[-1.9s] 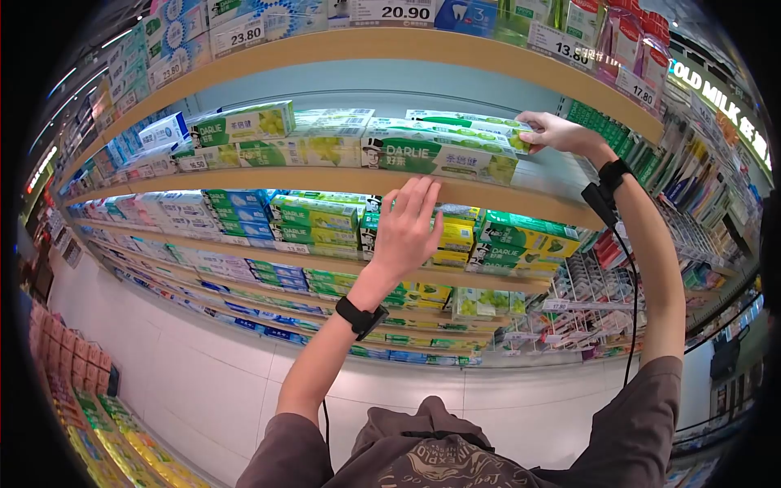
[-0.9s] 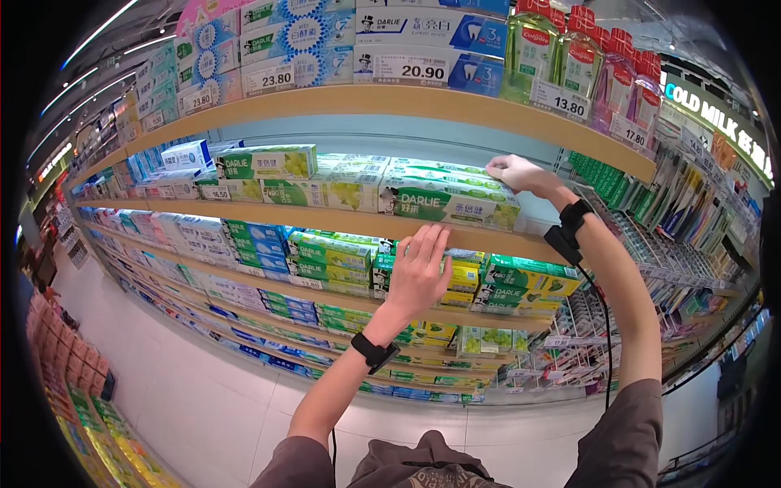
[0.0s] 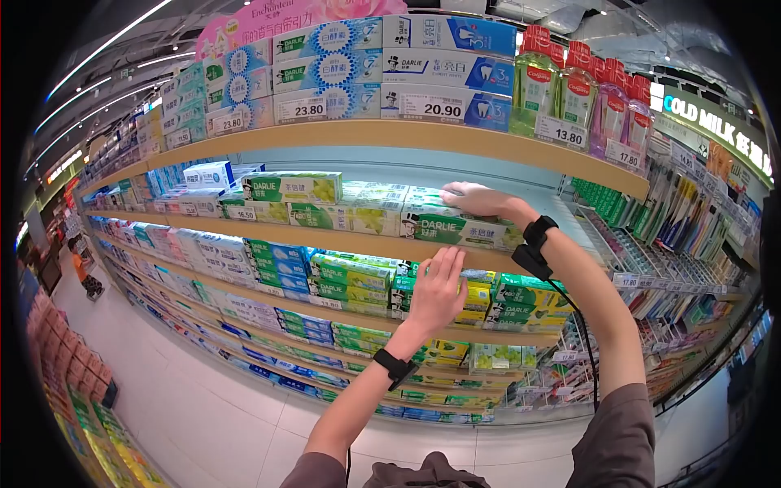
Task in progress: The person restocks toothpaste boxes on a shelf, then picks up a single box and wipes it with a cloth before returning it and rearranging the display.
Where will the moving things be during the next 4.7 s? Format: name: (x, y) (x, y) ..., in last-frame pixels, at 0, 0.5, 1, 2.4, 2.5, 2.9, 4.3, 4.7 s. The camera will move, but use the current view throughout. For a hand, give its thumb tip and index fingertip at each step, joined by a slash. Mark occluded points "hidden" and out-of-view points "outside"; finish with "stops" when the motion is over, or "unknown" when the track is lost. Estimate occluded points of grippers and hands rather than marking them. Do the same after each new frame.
green and white Darlie toothpaste box: (439, 193) (464, 196) stops
left hand: (463, 280)/(461, 251) (458, 279)/(459, 250) (441, 261)/(440, 247) (443, 252)/(439, 251) (442, 252)/(438, 252) (441, 251)/(438, 249) (435, 254)/(437, 251) (435, 254)/(437, 250)
right hand: (439, 196)/(443, 189) (520, 226)/(525, 209) (557, 278)/(563, 265) (549, 279)/(564, 264) (549, 280)/(564, 264) (551, 281)/(565, 264) (556, 282)/(567, 264) (560, 322)/(568, 308)

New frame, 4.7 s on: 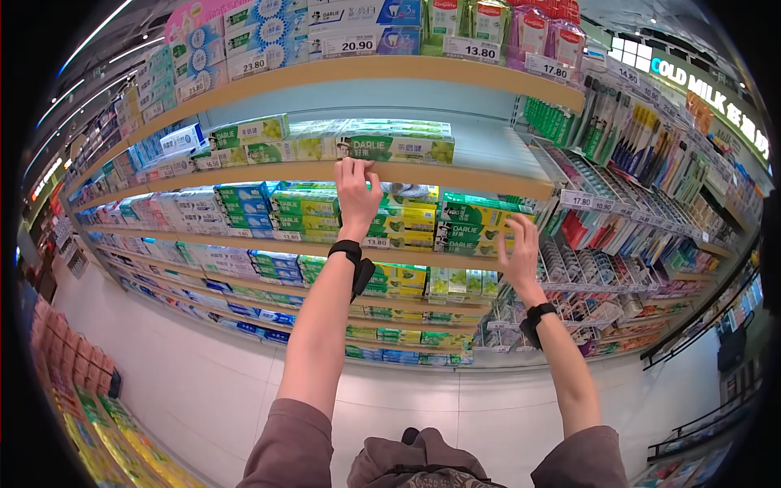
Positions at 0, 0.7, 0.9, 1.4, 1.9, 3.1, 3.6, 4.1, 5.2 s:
green and white Darlie toothpaste box: (458, 283) (458, 283) (458, 283) (461, 282) (473, 287) (470, 298) (419, 246) (396, 217) (395, 121)
left hand: (368, 171)/(369, 167) (368, 172)/(369, 168) (368, 173)/(369, 168) (367, 173)/(369, 167) (368, 171)/(372, 163) (429, 278)/(422, 254) (386, 238)/(378, 227) (352, 208)/(361, 207) (357, 117)/(351, 104)
right hand: (503, 236)/(508, 220) (463, 285)/(462, 296) (462, 285)/(462, 293) (465, 285)/(463, 293) (479, 291)/(475, 299) (511, 319)/(505, 322) (483, 251)/(473, 245) (452, 230)/(459, 218) (438, 126)/(455, 120)

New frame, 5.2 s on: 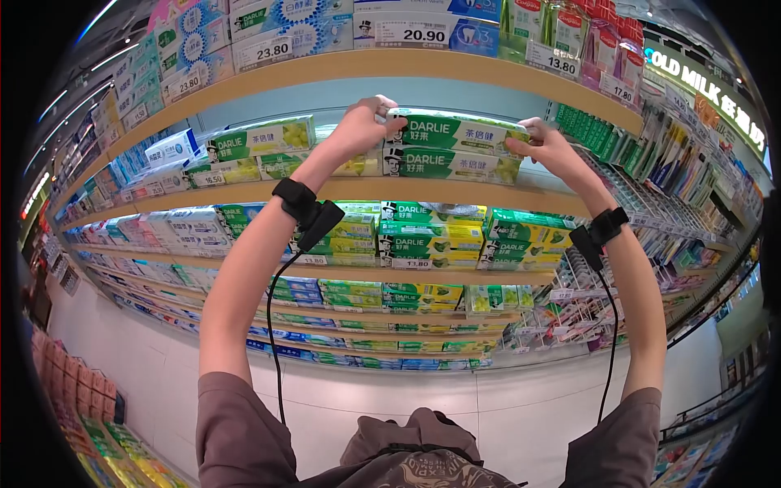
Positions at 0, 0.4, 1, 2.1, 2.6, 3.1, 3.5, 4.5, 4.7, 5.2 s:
left hand: (407, 123)/(393, 106) (400, 123)/(396, 104) (391, 124)/(387, 106) (392, 127)/(390, 102) (416, 191)/(418, 174) (410, 204)/(419, 188) (411, 193)/(416, 181) (428, 200)/(436, 187) (485, 211)/(498, 194) (498, 206)/(506, 190)
right hand: (506, 142)/(515, 133) (509, 137)/(507, 122) (504, 133)/(500, 120) (505, 133)/(500, 119) (540, 151)/(544, 147) (561, 206)/(565, 197) unknown

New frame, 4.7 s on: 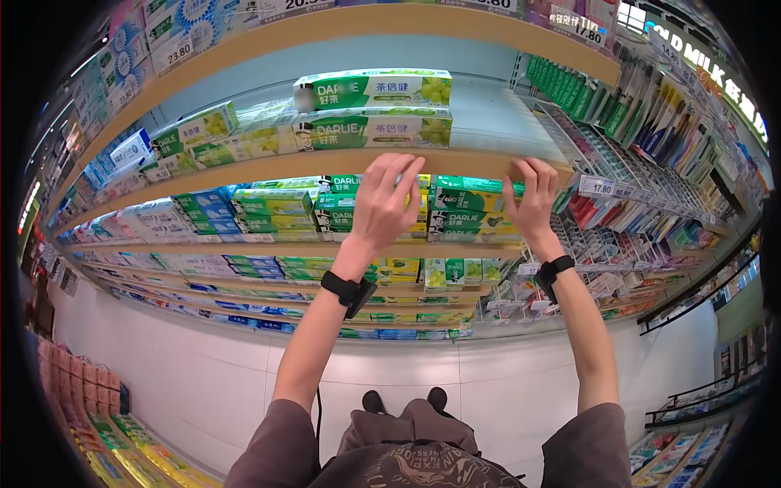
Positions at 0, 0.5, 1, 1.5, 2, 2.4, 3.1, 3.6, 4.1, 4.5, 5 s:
Darlie toothpaste box with vertical lettering: (434, 273) (434, 273) (434, 273) (434, 273) (434, 273) (434, 273) (449, 279) (457, 294) (466, 298) (476, 274) (510, 213)
left hand: (409, 181)/(420, 161) (428, 174)/(434, 155) (427, 164)/(431, 154) (427, 165)/(431, 154) (428, 166)/(430, 155) (428, 167)/(431, 155) (429, 171)/(432, 154) (427, 273)/(421, 255) (420, 274)/(421, 278) (424, 266)/(425, 263) (449, 213)/(434, 183)
right hand: (507, 176)/(517, 160) (506, 181)/(518, 161) (504, 180)/(518, 161) (504, 179)/(518, 160) (468, 264)/(472, 249) (418, 284)/(452, 261) (455, 289)/(462, 288) (484, 312)/(479, 315) (518, 284)/(500, 304) (520, 273)/(509, 274) (561, 232)/(567, 206)

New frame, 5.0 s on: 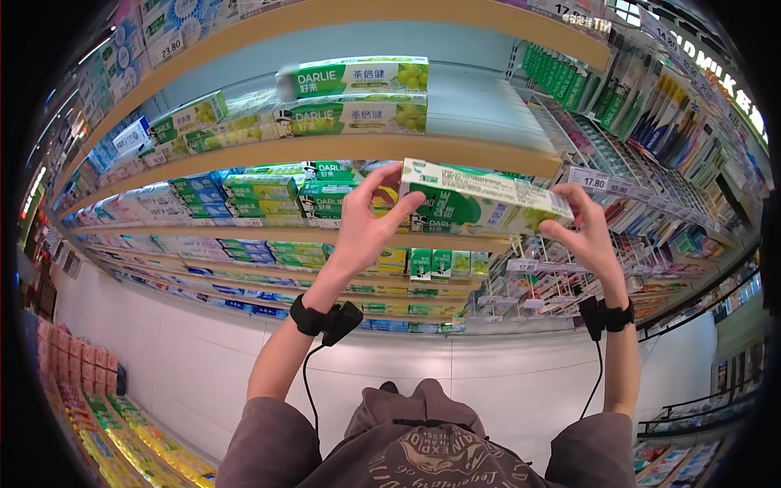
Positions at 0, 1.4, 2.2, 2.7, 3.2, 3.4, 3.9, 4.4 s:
Darlie toothpaste box with vertical lettering: (484, 201) (506, 104) (498, 116) (497, 126) stops
left hand: (418, 199)/(406, 169) (451, 92)/(437, 69) (473, 131)/(471, 102) (475, 146)/(476, 110) (475, 137)/(471, 102) (469, 148)/(468, 113) (407, 160)/(409, 140) (407, 156)/(409, 140)
right hand: (541, 224)/(551, 197) (566, 111)/(564, 96) (552, 118)/(555, 101) (557, 118)/(551, 120) (555, 117)/(545, 118) (558, 122)/(551, 116) (540, 172)/(540, 155) (536, 170)/(539, 156)

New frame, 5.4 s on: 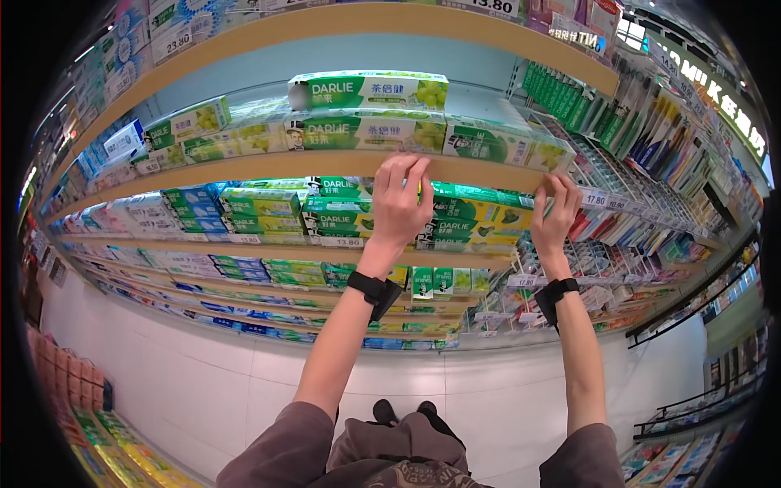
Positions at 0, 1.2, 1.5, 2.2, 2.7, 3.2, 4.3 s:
green and white Darlie toothpaste box: (480, 281) (480, 281) (480, 281) (480, 281) (480, 281) (479, 282) (503, 308)
right hand: (541, 189)/(549, 176) (539, 194)/(550, 177) (539, 194)/(550, 177) (499, 282)/(502, 271) (484, 286)/(474, 295) (481, 281)/(476, 288) (521, 329)/(514, 334)

